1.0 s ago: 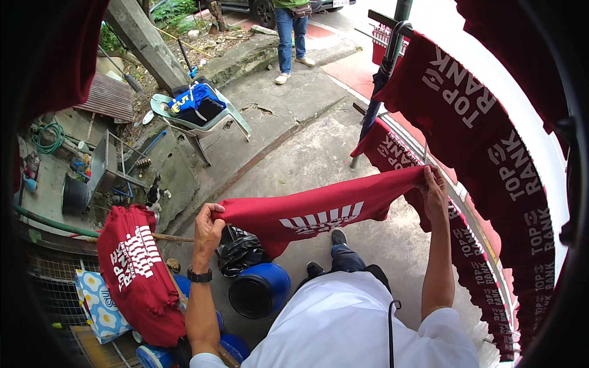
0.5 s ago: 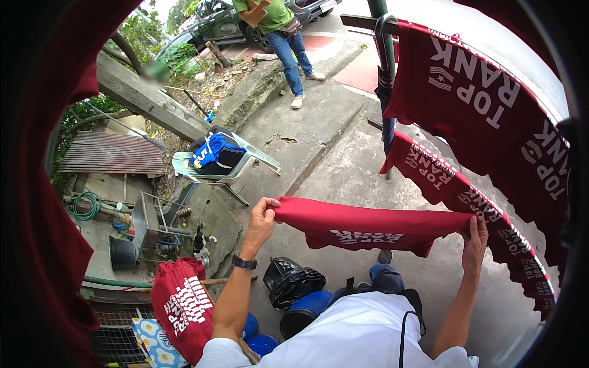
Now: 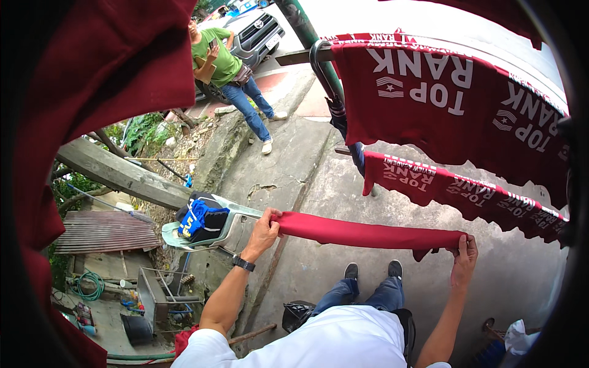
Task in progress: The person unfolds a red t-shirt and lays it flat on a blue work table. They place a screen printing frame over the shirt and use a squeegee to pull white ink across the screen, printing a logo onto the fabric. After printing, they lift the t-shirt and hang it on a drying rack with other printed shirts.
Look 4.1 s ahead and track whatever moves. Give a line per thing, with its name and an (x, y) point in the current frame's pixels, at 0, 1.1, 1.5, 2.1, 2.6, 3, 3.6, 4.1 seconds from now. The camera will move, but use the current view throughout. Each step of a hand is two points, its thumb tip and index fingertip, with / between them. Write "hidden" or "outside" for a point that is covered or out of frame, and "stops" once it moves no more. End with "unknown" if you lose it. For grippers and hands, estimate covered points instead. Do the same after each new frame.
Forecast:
red printed t-shirt: (370, 236) (408, 249) (403, 256) (396, 260) (397, 259) (398, 255) (378, 251) (390, 222)
left hand: (274, 225)/(280, 217) (352, 193)/(365, 188) (336, 215)/(348, 211) (318, 216)/(330, 213) (320, 218)/(331, 214) (323, 213)/(332, 209) (315, 183)/(325, 183) (344, 144)/(352, 145)
right hand: (465, 239)/(458, 242) (461, 302)/(456, 298) (473, 305)/(470, 303) (471, 298)/(465, 296) (475, 299)/(469, 295) (474, 303)/(470, 298) (449, 344)/(451, 339) (437, 300)/(433, 298)

